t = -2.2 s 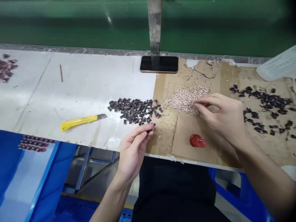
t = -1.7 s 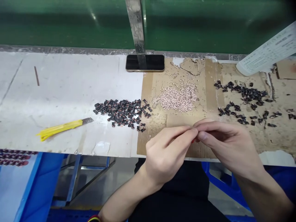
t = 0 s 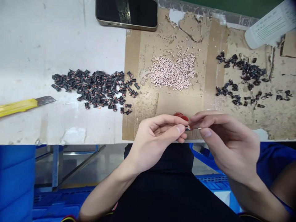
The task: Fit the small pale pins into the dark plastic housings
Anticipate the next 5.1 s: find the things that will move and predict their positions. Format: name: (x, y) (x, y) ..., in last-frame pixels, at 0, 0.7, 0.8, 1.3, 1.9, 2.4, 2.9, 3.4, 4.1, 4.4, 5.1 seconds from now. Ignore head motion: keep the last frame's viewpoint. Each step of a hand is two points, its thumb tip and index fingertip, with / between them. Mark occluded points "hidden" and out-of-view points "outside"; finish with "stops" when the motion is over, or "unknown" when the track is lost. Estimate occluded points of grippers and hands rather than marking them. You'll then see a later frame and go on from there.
dark plastic housing: (187, 128) (188, 133) (190, 132) (198, 128) (206, 128) (210, 119) (226, 91) hidden hidden hidden hidden
small pale pin: (199, 128) (191, 133) (192, 132) (200, 128) (208, 128) (213, 117) hidden hidden hidden hidden hidden
small pale pin: hidden hidden hidden hidden hidden hidden hidden hidden (187, 74) (195, 84) (193, 79)
left hand: (186, 126)/(189, 126) (189, 132)/(192, 130) (191, 132)/(194, 129) (202, 125)/(202, 123) (210, 131)/(198, 132) (196, 117)/(185, 99) (138, 90)/(138, 90) (110, 95)/(116, 89) (170, 96)/(169, 97) (186, 94)/(186, 93) (188, 81)/(192, 81)
right hand: (198, 130)/(200, 130) (190, 134)/(190, 134) (191, 133)/(192, 133) (194, 130)/(203, 128) (200, 129)/(209, 125) (211, 118)/(215, 114) (215, 87)/(212, 83) (177, 81)/(169, 85) (186, 77)/(187, 72) (194, 85)/(201, 75) (191, 82)/(200, 72)

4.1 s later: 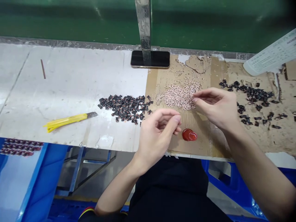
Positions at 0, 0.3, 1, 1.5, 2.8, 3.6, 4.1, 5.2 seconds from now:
dark plastic housing: hidden hidden hidden hidden (193, 132) (173, 129) (198, 141) (202, 140)
small pale pin: (193, 98) (199, 107) (198, 103) (201, 100) (208, 131) (194, 139) (208, 141) (204, 140)
left hand: (180, 116)/(179, 117) (191, 115)/(192, 114) (194, 105)/(197, 104) (190, 105)/(193, 104) (208, 139)/(201, 126) (175, 130)/(175, 127) (202, 142)/(200, 139) (204, 141)/(198, 141)
right hand: (193, 100)/(193, 97) (198, 108)/(203, 101) (196, 106)/(202, 99) (199, 102)/(208, 96) (208, 133)/(210, 133) (198, 142)/(195, 140) (207, 142)/(208, 142) (199, 146)/(204, 140)

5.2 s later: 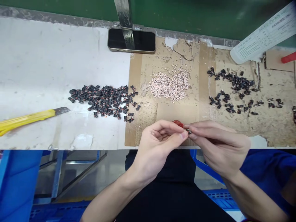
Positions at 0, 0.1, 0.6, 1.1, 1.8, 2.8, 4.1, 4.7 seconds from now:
dark plastic housing: (189, 131) (187, 131) (210, 103) hidden hidden hidden hidden hidden
dark plastic housing: hidden hidden hidden hidden (147, 115) hidden (182, 133) (184, 137)
small pale pin: hidden hidden hidden hidden (175, 87) hidden (192, 133) (188, 138)
left hand: (191, 132)/(184, 133) (193, 132)/(184, 133) (139, 114)/(143, 108) (137, 124)/(146, 119) (145, 117)/(149, 111) (185, 127)/(194, 128) (180, 135)/(181, 129) (188, 138)/(183, 133)
right hand: (186, 137)/(190, 131) (186, 137)/(191, 131) (211, 107)/(208, 102) (173, 99)/(173, 88) (177, 89)/(173, 89) (190, 125)/(190, 124) (193, 134)/(192, 134) (189, 141)/(188, 139)

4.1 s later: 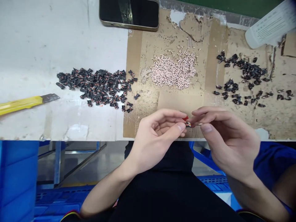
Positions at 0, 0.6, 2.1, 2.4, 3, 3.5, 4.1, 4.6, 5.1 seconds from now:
small pale pin: (200, 125) (195, 129) hidden hidden hidden hidden hidden hidden hidden
dark plastic housing: hidden hidden hidden (129, 93) (151, 96) hidden hidden (162, 108) (181, 117)
small pale pin: hidden hidden hidden hidden (195, 73) (205, 103) (194, 116) (188, 122) (199, 123)
left hand: (185, 126)/(187, 120) (196, 129)/(190, 124) (136, 98)/(144, 99) (131, 91)/(131, 88) (158, 98)/(157, 91) (198, 108)/(209, 107) (192, 110)/(201, 111) (161, 111)/(168, 103) (178, 117)/(184, 113)
right hand: (200, 125)/(200, 126) (194, 133)/(195, 130) (195, 85)/(193, 78) (177, 78)/(170, 80) (192, 78)/(197, 69) (204, 107)/(211, 98) (197, 108)/(199, 105) (192, 124)/(191, 122) (197, 123)/(197, 124)

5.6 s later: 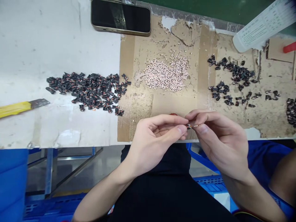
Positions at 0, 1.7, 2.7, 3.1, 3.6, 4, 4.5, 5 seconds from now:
dark plastic housing: (188, 126) (210, 86) hidden hidden hidden hidden hidden hidden
dark plastic housing: hidden hidden (133, 107) hidden hidden hidden (150, 109) (175, 121)
small pale pin: hidden hidden (183, 67) (196, 98) (191, 107) (187, 113) (180, 124) (193, 123)
left hand: (192, 128)/(190, 123) (122, 111)/(127, 107) (139, 111)/(139, 103) (188, 109)/(197, 102) (182, 110)/(190, 111) (182, 116)/(189, 116) (151, 115)/(153, 105) (173, 123)/(179, 115)
right hand: (194, 125)/(194, 127) (205, 89)/(207, 84) (180, 74)/(182, 67) (192, 105)/(198, 94) (187, 111)/(190, 107) (184, 115)/(186, 115) (183, 127)/(181, 125) (192, 123)/(193, 124)

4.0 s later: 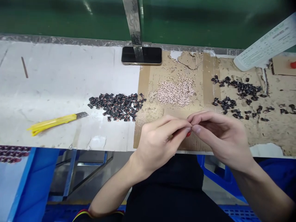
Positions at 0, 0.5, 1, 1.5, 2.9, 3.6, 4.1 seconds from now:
dark plastic housing: hidden (162, 122) (183, 132) (190, 134) (217, 106) hidden hidden
small pale pin: (192, 126) (188, 135) (199, 134) (195, 135) hidden hidden hidden
left hand: (188, 128)/(193, 128) (163, 126)/(165, 118) (181, 133)/(186, 127) (189, 136)/(192, 130) (135, 97)/(137, 92) (140, 106)/(140, 105) (179, 112)/(186, 107)
right hand: (190, 127)/(191, 127) (191, 138)/(188, 136) (198, 135)/(198, 135) (195, 135)/(195, 136) (219, 109)/(219, 106) (176, 95)/(171, 98) (197, 101)/(198, 98)

